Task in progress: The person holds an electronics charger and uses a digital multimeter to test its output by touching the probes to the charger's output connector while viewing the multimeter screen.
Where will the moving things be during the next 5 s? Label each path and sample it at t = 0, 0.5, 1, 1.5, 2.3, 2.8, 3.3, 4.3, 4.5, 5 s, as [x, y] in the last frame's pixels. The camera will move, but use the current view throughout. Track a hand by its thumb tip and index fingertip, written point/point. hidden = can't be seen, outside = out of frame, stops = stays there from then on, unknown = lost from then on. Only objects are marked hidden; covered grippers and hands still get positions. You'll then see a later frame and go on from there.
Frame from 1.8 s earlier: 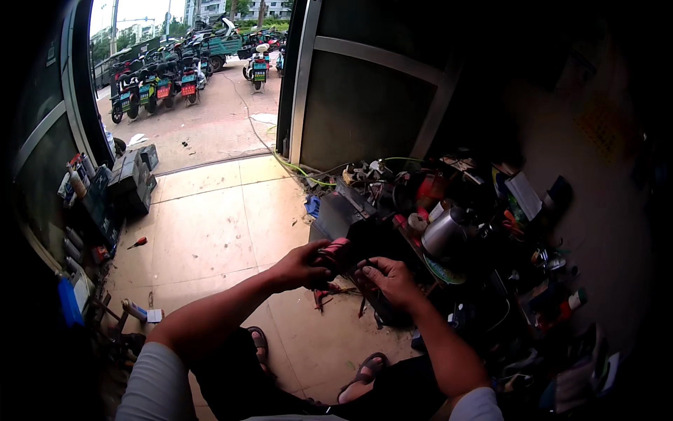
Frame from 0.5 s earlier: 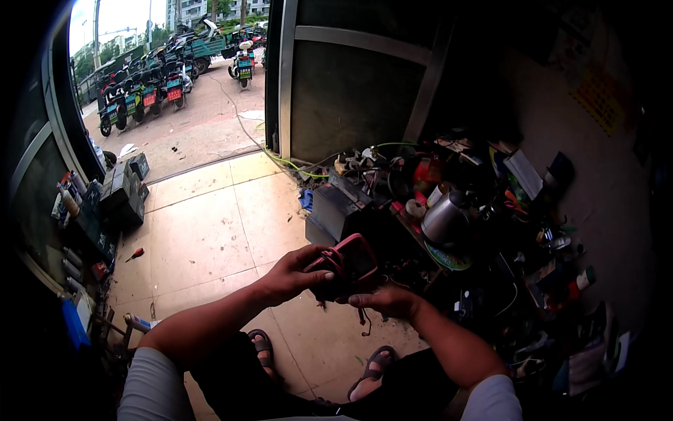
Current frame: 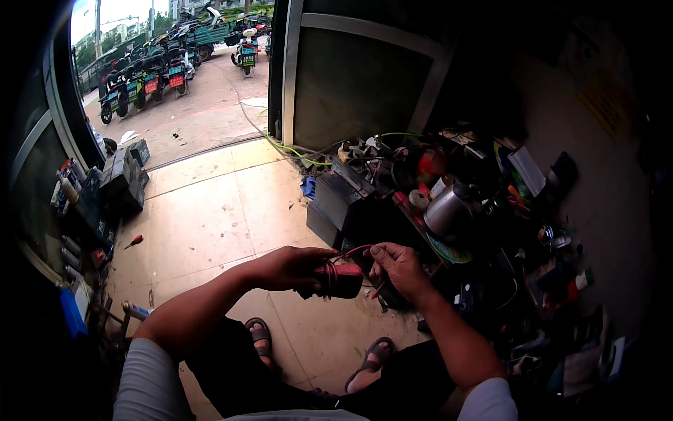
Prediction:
red and black digital multimeter: [334, 278] [285, 242] [299, 241] [319, 232] [330, 246] [336, 259] [345, 256] [215, 169] [165, 192] [141, 208]
red and black test leads with probes: [376, 269] [407, 255] [412, 268] [343, 303] [355, 314] [343, 324] [346, 325] [377, 287] [413, 276] [463, 250]
left hand: [321, 284]/[331, 257] [281, 252]/[284, 240] [272, 241]/[296, 229] [302, 233]/[314, 223] [306, 239]/[321, 227] [335, 277]/[346, 260] [343, 285]/[349, 258] [206, 182]/[225, 177] [163, 194]/[170, 189] [143, 205]/[148, 202]
right hand: [371, 251]/[363, 256] [411, 233]/[402, 240] [417, 245]/[410, 251] [362, 264]/[368, 240] [362, 266]/[361, 258] [357, 264]/[365, 246] [349, 272]/[356, 269] [371, 295]/[369, 295] [409, 276]/[410, 279] [468, 236]/[466, 246]

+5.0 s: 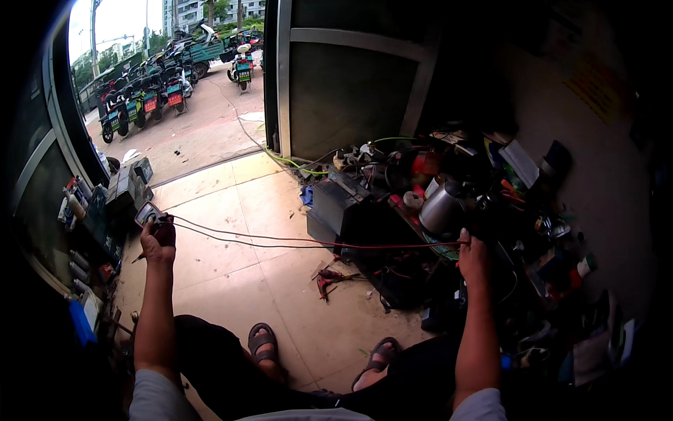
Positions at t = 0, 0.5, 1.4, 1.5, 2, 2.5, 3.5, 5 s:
red and black digital multimeter: [151, 219] [270, 217] [327, 250] [332, 258] [334, 261] [307, 234] [313, 242] [284, 207]
red and black test leads with probes: [459, 245] [411, 249] [360, 305] [360, 306] [372, 290] [386, 247] [376, 255] [353, 218]
left hand: [153, 216]/[158, 213] [264, 222]/[289, 215] [308, 255]/[339, 259] [311, 263]/[345, 267] [318, 268]/[341, 268] [298, 241]/[319, 242] [303, 248]/[324, 247] [283, 210]/[297, 209]
right hand: [462, 231]/[461, 242] [434, 220]/[407, 219] [367, 291]/[364, 263] [356, 291]/[354, 271] [369, 261]/[368, 260] [395, 234]/[391, 224] [368, 244]/[367, 236] [356, 206]/[360, 190]

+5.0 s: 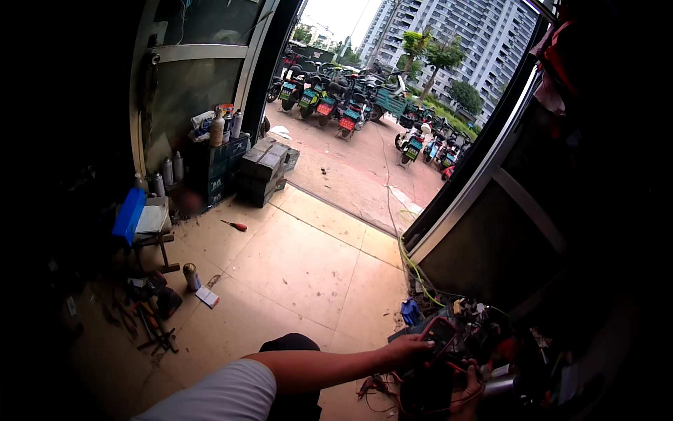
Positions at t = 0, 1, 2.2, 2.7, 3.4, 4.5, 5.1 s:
red and black digital multimeter: [433, 339] [434, 329] [441, 312] [448, 312] [447, 313] stops
red and black test leads with probes: [463, 374] [491, 382] [474, 341] [466, 346] [466, 344] [458, 340] [454, 338]
left hand: [435, 342]/[439, 346] [439, 331]/[438, 335] [444, 315]/[440, 315] [450, 314]/[445, 313] [450, 316]/[444, 314] [448, 317]/[441, 316] [448, 320]/[441, 319]
right hand: [473, 368]/[482, 357] [500, 382]/[505, 373] [474, 333]/[474, 330] [467, 340]/[468, 334] [467, 336]/[469, 332] [460, 330]/[459, 326] [458, 331]/[458, 326]

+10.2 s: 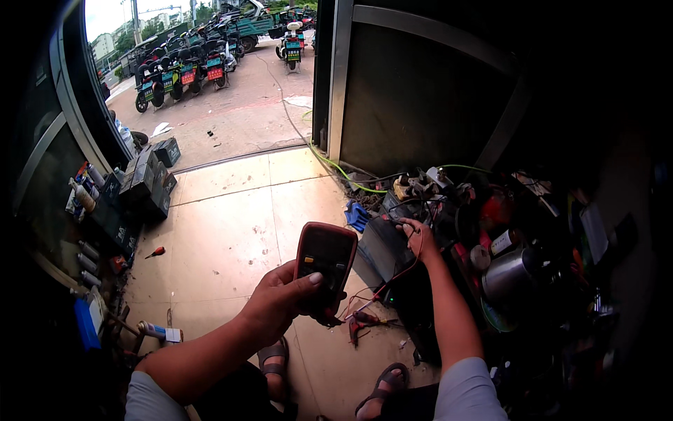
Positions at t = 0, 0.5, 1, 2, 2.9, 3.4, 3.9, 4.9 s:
red and black digital multimeter: [323, 268] [318, 273] [312, 276] [369, 322] [375, 295] [382, 300] [382, 308] [373, 309]
red and black test leads with probes: [410, 232] [426, 226] [473, 263] [421, 342] [415, 352] [391, 361] [388, 365] [359, 365]
left hand: [318, 277]/[330, 267] [310, 265]/[327, 268] [306, 273]/[325, 274] [376, 321]/[375, 325] [352, 280]/[385, 294] [359, 291]/[389, 302] [359, 294]/[383, 310] [344, 314]/[368, 288]
right hand: [403, 224]/[400, 219] [419, 211]/[414, 204] [465, 244]/[451, 227] [422, 305]/[393, 313] [402, 328]/[411, 314] [391, 332]/[393, 319] [394, 336]/[387, 325] [361, 364]/[358, 367]

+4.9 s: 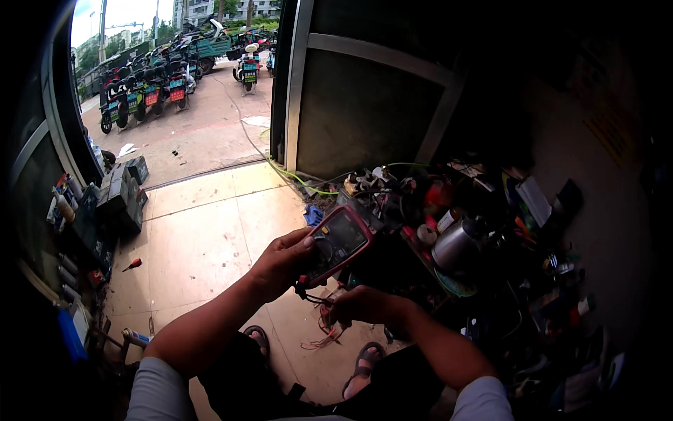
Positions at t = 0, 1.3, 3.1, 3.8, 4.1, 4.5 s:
red and black digital multimeter: [332, 245] [323, 314] [357, 255] [425, 258] [524, 265] [554, 250]
red and black test leads with probes: [331, 314] [353, 296] [364, 243] [431, 246] [531, 258] [559, 244]
left hand: [311, 244]/[327, 235] [337, 302]/[327, 297] [340, 253]/[346, 246] [395, 285]/[398, 265] [381, 296]/[382, 287] [350, 294]/[350, 290]
right hand: [333, 310]/[331, 318] [355, 298]/[353, 294] [376, 258]/[373, 242] [438, 268]/[433, 255] [529, 269]/[526, 269] [556, 253]/[562, 252]

